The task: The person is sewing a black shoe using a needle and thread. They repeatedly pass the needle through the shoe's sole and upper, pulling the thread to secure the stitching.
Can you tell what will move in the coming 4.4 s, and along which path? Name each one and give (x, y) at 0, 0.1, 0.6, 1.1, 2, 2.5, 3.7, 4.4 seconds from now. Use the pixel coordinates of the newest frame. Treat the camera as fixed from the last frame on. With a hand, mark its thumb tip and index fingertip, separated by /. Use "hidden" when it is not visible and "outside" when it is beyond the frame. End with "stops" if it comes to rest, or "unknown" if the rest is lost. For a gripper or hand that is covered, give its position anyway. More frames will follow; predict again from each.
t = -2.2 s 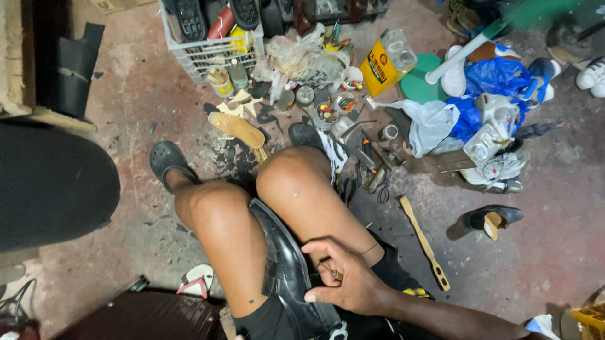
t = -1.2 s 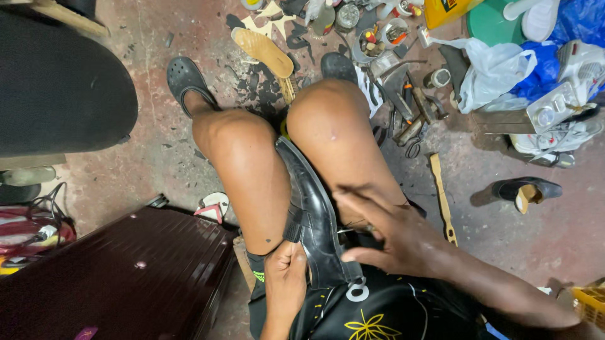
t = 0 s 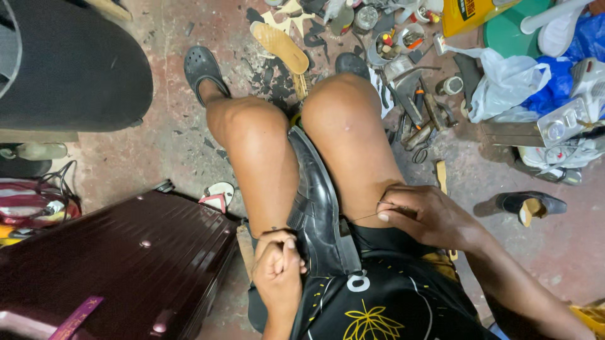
black leather shoe: (319, 208) (320, 208) (324, 204) (319, 201) (319, 205) (316, 216) (326, 195) (321, 185)
sewing awl needle: (401, 210) (404, 209) (412, 198) (415, 195) (421, 191) (360, 237) (357, 208) (354, 202)
dark sewing thread: (364, 217) (367, 218) (361, 209) (267, 225) (268, 232) (393, 186) (375, 182) hidden
left hand: (291, 243)/(286, 266) (285, 250)/(279, 266) (307, 244)/(301, 253) (306, 242)/(290, 265) (329, 254)/(327, 234) (299, 270)/(315, 233) (349, 243)/(339, 237) (344, 241)/(333, 239)
right hand: (384, 216)/(388, 213) (388, 216)/(393, 215) (420, 180)/(407, 188) (364, 186)/(377, 200) (436, 170)/(404, 180) (350, 239)/(333, 224) (378, 211)/(357, 201) (354, 204)/(353, 199)

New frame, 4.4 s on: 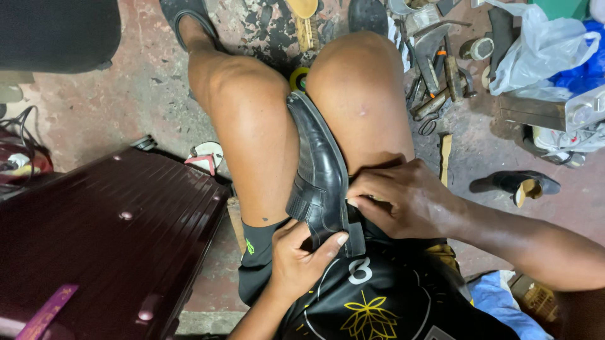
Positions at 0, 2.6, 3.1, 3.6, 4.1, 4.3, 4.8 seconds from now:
black leather shoe: (321, 178) hidden hidden (305, 174) (333, 183) (338, 186) (356, 171)
sewing awl needle: (357, 199) hidden hidden hidden (438, 168) (453, 170) (413, 196)
dark sewing thread: hidden hidden hidden (411, 165) (398, 175) (402, 179) (415, 174)

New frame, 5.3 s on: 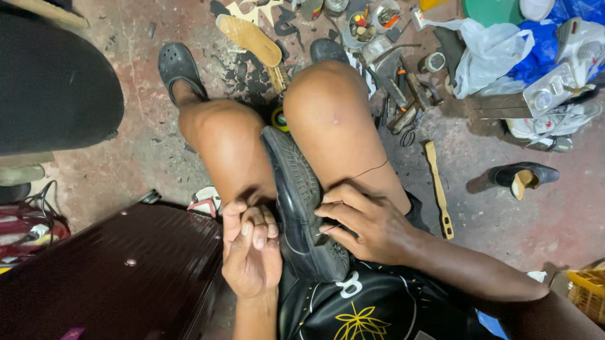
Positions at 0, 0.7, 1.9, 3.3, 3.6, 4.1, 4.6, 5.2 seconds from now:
black leather shoe: (301, 206) (292, 189) (296, 190) (295, 205) stops
sewing awl needle: (331, 225) (371, 226) hidden (350, 215) (347, 213) (346, 214) (348, 215) (328, 209)
dark sewing thread: (364, 173) (327, 232) (361, 205) (335, 211) (334, 210) (336, 207) (332, 210) (328, 213)
left hand: (245, 227)/(244, 206) (342, 244)/(316, 189) (349, 242)/(305, 181) (221, 262)/(242, 274) (273, 264)/(253, 289) (221, 272)/(233, 275) (291, 243)/(289, 245) (286, 241)/(277, 265)
right hand: (325, 229)/(322, 212) (347, 241)/(349, 237) (401, 200)/(392, 175) (318, 235)/(318, 192) (316, 236)/(317, 191) (318, 234)/(320, 192) (326, 239)/(320, 176) (318, 242)/(325, 203)

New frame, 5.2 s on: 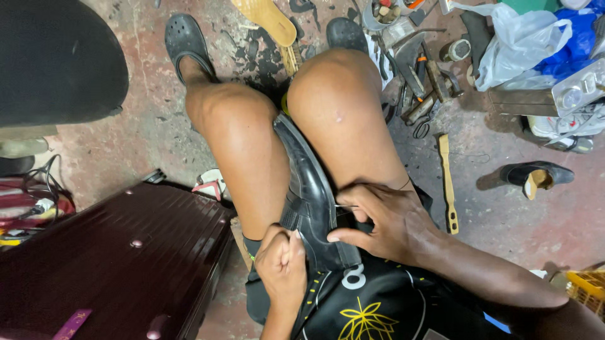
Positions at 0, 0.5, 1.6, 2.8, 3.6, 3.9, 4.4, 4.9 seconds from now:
black leather shoe: (311, 196) (312, 194) (310, 188) (301, 227) (304, 199) (308, 190) (303, 181) (301, 178)
sewing awl needle: (345, 207) hidden hidden (301, 246) (331, 210) (339, 201) (332, 191) (326, 194)
dark sewing thread: (344, 210) (360, 203) (342, 184) (378, 188) (377, 172) (373, 164) (370, 156) (355, 155)
left hand: (297, 235)/(287, 259) (292, 248)/(297, 235) (299, 234)/(286, 257) (283, 281)/(304, 237) (327, 251)/(321, 236) (335, 243)/(325, 238) (334, 237)/(325, 232) (331, 235)/(322, 231)
right hand: (333, 240)/(342, 200) (383, 201)/(391, 201) (344, 180)/(361, 192) (325, 252)/(304, 241) (355, 219)/(335, 206) (360, 201)/(340, 194) (353, 197)/(336, 188) (329, 195)/(331, 191)

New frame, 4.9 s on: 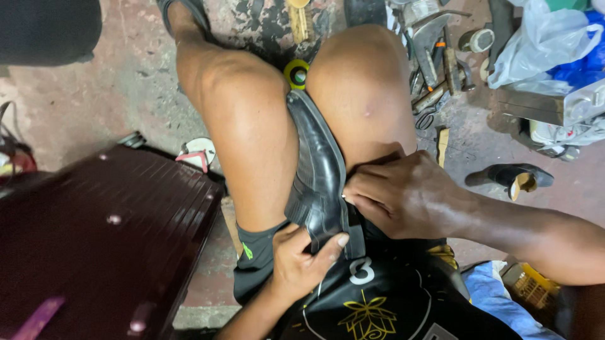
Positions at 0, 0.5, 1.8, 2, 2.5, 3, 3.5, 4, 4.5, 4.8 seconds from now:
black leather shoe: (320, 175) (335, 193) (334, 193) (335, 191) (336, 196) (340, 200) (340, 195) (342, 194) (406, 211) (406, 211)
sewing awl needle: (348, 196) (372, 210) (373, 211) (374, 211) (371, 213) (368, 213) (368, 215) (378, 207) (449, 181) (445, 185)
dark sewing thread: (388, 157) (408, 168) (252, 217) (255, 214) (259, 220) (265, 223) (260, 221) (267, 224) (408, 194) (426, 202)
left hand: (343, 237)/(334, 232) (256, 252)/(268, 250) (316, 230)/(325, 227) (315, 227)/(326, 227) (325, 215)/(333, 226) (337, 222)/(338, 219) (329, 221)/(336, 222) (318, 227)/(329, 228) (295, 248)/(290, 232) (423, 230)/(414, 217)
right hand: (351, 198)/(354, 194) (386, 212)/(373, 205) (394, 217)/(376, 208) (399, 219)/(377, 207) (398, 219)/(374, 213) (380, 223)/(374, 217) (378, 223)/(380, 214) (380, 213)/(420, 200) (438, 200)/(480, 195) (428, 217)/(474, 211)

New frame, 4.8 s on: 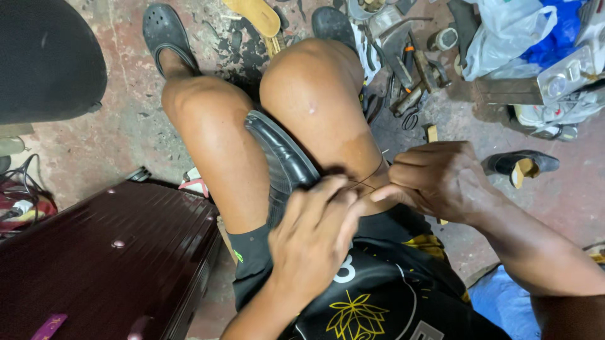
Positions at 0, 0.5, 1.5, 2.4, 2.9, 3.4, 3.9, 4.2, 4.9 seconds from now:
black leather shoe: (286, 168) (286, 168) (282, 179) (293, 191) (292, 190) (293, 190) (292, 187) (292, 186) (297, 190)
sewing awl needle: (386, 165) hidden hidden (384, 176) (361, 199) (347, 203) (341, 197) (343, 197) (355, 201)
dark sewing thread: (365, 181) (323, 208) (365, 198) (344, 187) (336, 201) (336, 197) (337, 188) (334, 187) (340, 189)
left hand: (360, 206)/(347, 193) (305, 214)/(305, 173) (348, 240)/(317, 178) (265, 255)/(267, 240) (255, 250)/(258, 260) (269, 246)/(260, 263) (214, 273)/(211, 300) (232, 270)/(229, 266) (291, 232)/(301, 227)
right hand: (375, 197)/(415, 186) (350, 222)/(349, 206) (554, 132)/(557, 120) (390, 183)/(370, 142) (333, 218)/(334, 162) (313, 224)/(315, 173) (310, 219)/(313, 174) (314, 219)/(315, 171) (344, 225)/(337, 157)

